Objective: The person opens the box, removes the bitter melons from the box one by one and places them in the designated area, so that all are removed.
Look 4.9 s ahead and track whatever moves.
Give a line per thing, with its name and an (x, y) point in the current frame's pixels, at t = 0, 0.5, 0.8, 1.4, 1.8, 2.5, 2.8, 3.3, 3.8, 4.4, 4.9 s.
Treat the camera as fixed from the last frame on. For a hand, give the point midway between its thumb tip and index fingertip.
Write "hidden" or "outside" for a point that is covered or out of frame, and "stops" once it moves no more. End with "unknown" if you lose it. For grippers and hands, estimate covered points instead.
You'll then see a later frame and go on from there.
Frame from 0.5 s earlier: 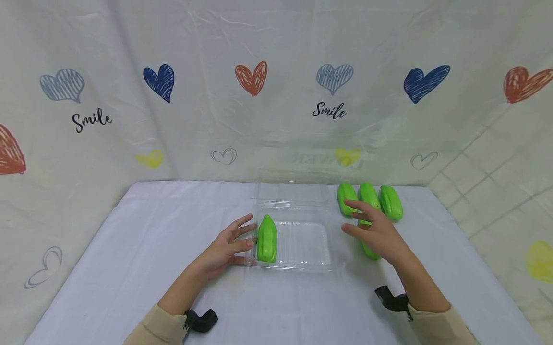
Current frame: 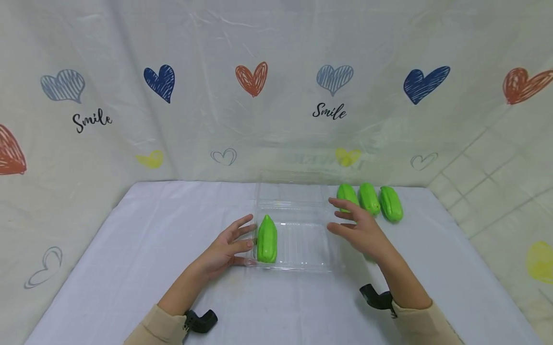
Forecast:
green bitter melon: (267, 240) (267, 240) (267, 240) (267, 240) (267, 240) (266, 239) (267, 239) (267, 240) (273, 238) (283, 233) (293, 230)
right hand: (335, 212) (313, 217) (305, 221) (290, 227) (283, 230) (273, 237) (269, 238) (270, 239) (277, 236) (288, 232) (298, 229)

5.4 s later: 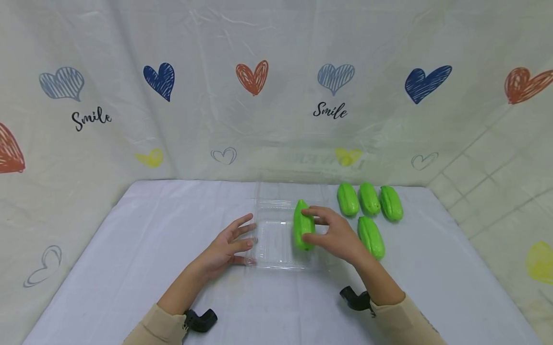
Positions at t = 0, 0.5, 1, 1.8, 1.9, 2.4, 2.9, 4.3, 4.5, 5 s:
green bitter melon: (303, 226) (313, 225) (322, 223) (341, 222) (343, 223) (354, 222) (368, 224) (394, 227) (396, 228) (396, 231)
right hand: (309, 226) (319, 224) (328, 222) (349, 219) (351, 219) (363, 218) (377, 218) (402, 222) (403, 223) (403, 227)

